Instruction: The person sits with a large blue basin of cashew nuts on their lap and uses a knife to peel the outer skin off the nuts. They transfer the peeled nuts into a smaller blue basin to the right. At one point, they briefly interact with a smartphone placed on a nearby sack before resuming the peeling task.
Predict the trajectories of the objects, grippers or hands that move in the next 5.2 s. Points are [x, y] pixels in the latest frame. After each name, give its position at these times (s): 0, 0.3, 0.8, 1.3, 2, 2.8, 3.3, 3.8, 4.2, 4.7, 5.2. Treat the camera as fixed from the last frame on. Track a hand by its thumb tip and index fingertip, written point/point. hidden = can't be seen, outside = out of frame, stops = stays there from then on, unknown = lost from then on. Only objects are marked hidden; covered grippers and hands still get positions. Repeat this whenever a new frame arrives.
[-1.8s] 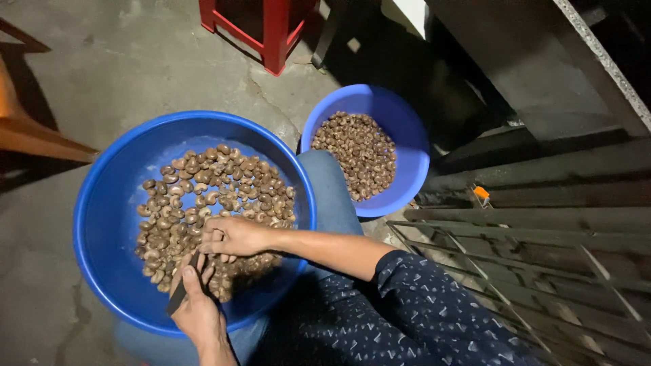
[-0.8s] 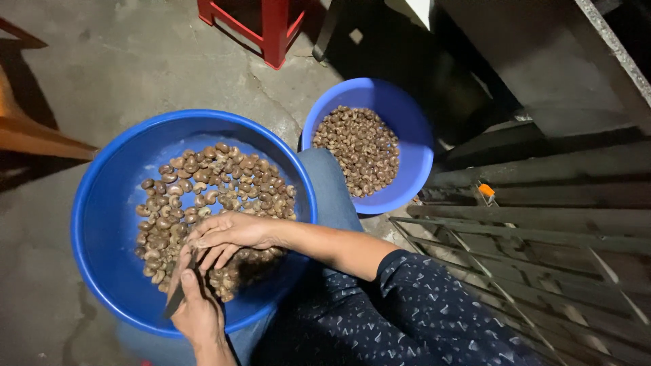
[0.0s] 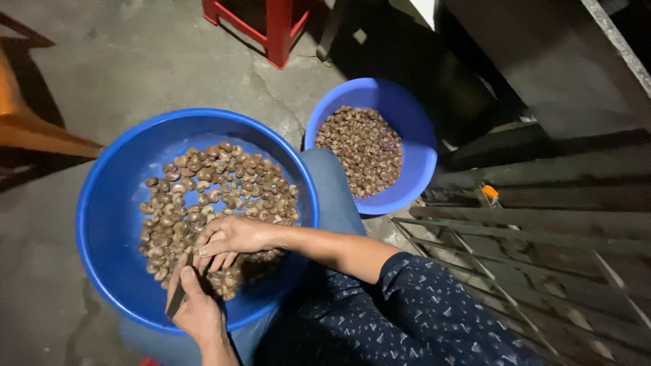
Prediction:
small dark knife: [180, 289] [181, 292] [183, 291] [181, 286] [182, 285] [190, 283] [186, 290] [195, 280] [195, 279] [200, 282] [192, 280]
cashew nut: [196, 250] [197, 250] [199, 249] [201, 251] [193, 248] [202, 249] [204, 248] [313, 132] hidden hidden hidden
left hand: [185, 268]/[185, 257] [187, 270]/[190, 253] [192, 268]/[191, 252] [184, 270]/[186, 257] [187, 268]/[188, 256] [206, 260]/[204, 256] [197, 262]/[197, 255] [204, 263]/[210, 253] [203, 262]/[208, 249] [220, 258]/[228, 255] [202, 264]/[206, 252]
right hand: [203, 251]/[201, 251] [203, 250]/[201, 249] [205, 249]/[203, 247] [206, 253]/[213, 243] [203, 249]/[197, 247] [220, 259]/[209, 247] [205, 245]/[205, 247] [314, 133]/[313, 129] [289, 151]/[285, 143] [229, 217]/[220, 213] [220, 245]/[219, 238]

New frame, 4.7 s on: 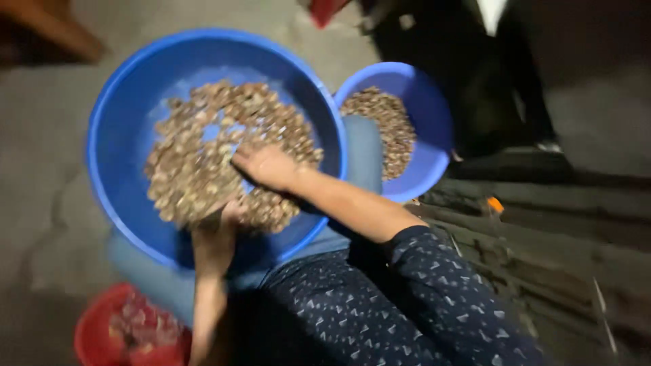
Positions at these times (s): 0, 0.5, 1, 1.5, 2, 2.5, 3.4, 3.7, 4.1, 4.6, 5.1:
small dark knife: [209, 221] [206, 215] [197, 217] [199, 217] [195, 217] [195, 217] [194, 219] [194, 217] [188, 221] [191, 215] [194, 217]
cashew nut: hidden [230, 182] [221, 184] [221, 182] [224, 185] [225, 187] [226, 183] [223, 178] [283, 106] hidden hidden
left hand: [236, 200]/[240, 200] [219, 201]/[223, 190] [212, 198]/[214, 188] [213, 199]/[217, 190] [208, 199]/[211, 190] [209, 199]/[212, 190] [213, 200]/[217, 186] [208, 200]/[211, 191] [212, 191]/[217, 192] [217, 193]/[224, 192] [209, 193]/[216, 201]
right hand: [243, 164]/[234, 157] [233, 188]/[232, 182] [227, 188]/[214, 180] [229, 182]/[213, 177] [229, 194]/[213, 180] [231, 193]/[218, 179] [228, 185]/[217, 184] [229, 183]/[223, 187] [289, 112]/[294, 111] [365, 94]/[365, 80] [255, 177]/[256, 177]

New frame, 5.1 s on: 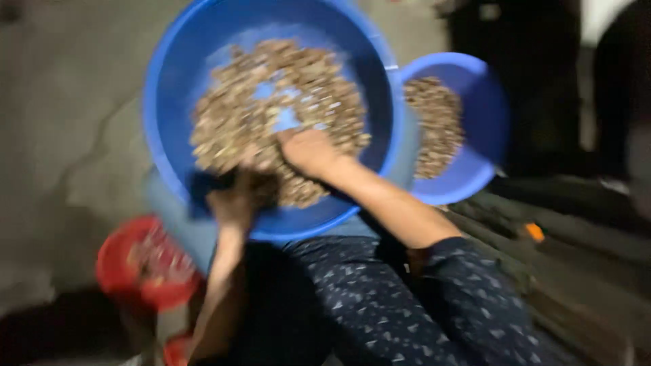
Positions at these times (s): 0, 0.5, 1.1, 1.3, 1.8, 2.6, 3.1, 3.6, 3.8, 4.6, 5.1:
left hand: [250, 156]/[253, 166] [251, 164]/[256, 153] [247, 162]/[246, 152] [250, 163]/[254, 152] [248, 163]/[249, 152] [250, 162]/[250, 154] [256, 163]/[258, 154] [248, 161]/[250, 152] [246, 161]/[250, 152] [248, 158]/[256, 155] [253, 160]/[259, 151]
right hand: [294, 149]/[295, 149] [265, 160]/[253, 149] [264, 165]/[250, 147] [265, 164]/[254, 150] [264, 170]/[261, 155] [267, 165]/[259, 148] [265, 162]/[260, 148] [265, 153]/[254, 156] [265, 155]/[254, 160] [450, 97]/[461, 84] [293, 129]/[294, 118]

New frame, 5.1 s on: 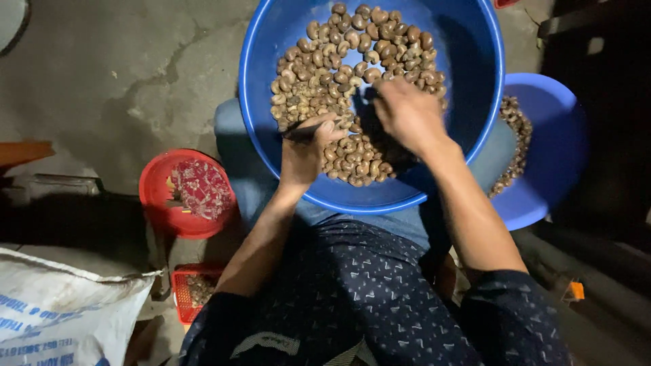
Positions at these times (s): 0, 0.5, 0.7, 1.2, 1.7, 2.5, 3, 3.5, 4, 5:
right hand: [373, 103]/[378, 92] [351, 108]/[357, 101] [348, 114]/[344, 108] [341, 116]/[333, 106] [346, 107]/[335, 99] [343, 108]/[336, 98] [332, 127]/[332, 94] [339, 128]/[327, 99] [339, 132]/[328, 103] [335, 123]/[329, 99]

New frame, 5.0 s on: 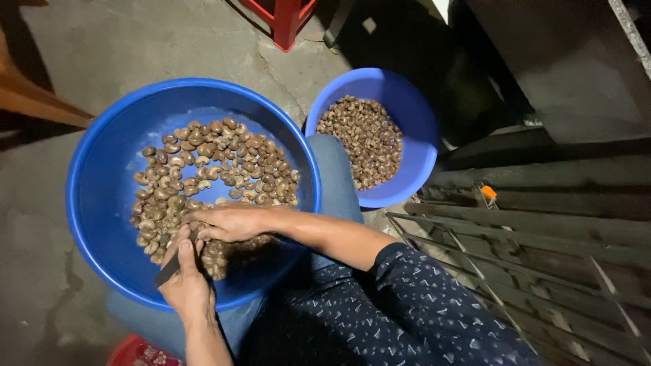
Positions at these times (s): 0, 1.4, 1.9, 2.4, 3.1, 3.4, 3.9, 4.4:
small dark knife: [173, 264] [168, 268] [169, 267] [237, 286] [204, 266] [190, 257] [166, 242] [167, 245]
cashew nut: hidden hidden hidden hidden hidden [197, 214] [197, 197] [195, 200]
left hand: [185, 241]/[185, 232] [179, 240]/[179, 235] [183, 241]/[188, 235] [242, 260]/[236, 250] [187, 269]/[182, 257] [172, 255]/[169, 246] [179, 215]/[178, 208] [181, 219]/[186, 212]
right hand: [199, 235]/[184, 219] [208, 200]/[204, 199] [341, 130]/[341, 109] [219, 205]/[219, 199] [231, 224]/[230, 220] [203, 209]/[204, 214] [203, 199]/[194, 190] [203, 206]/[192, 191]

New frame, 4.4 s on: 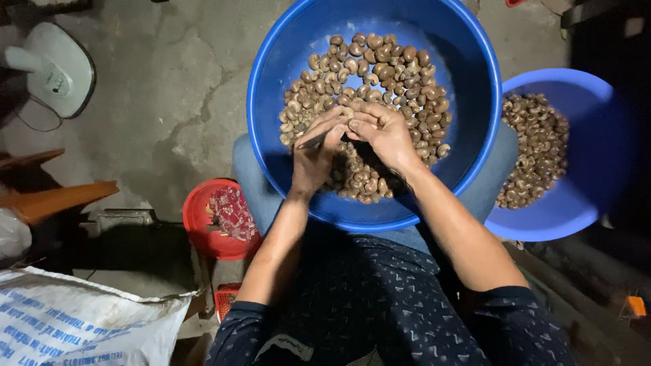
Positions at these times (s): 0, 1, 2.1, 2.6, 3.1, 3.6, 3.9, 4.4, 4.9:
cashew nut: [348, 114] [349, 122] [350, 122] [347, 123] [346, 120] [351, 118] [348, 118] [415, 90] hidden
right hand: [351, 123]/[350, 104] [348, 128]/[350, 106] [346, 133]/[356, 118] [349, 125]/[344, 128] [351, 123]/[342, 111] [348, 124]/[342, 104] [347, 124]/[344, 107] [421, 90]/[421, 75] [549, 110]/[562, 93]

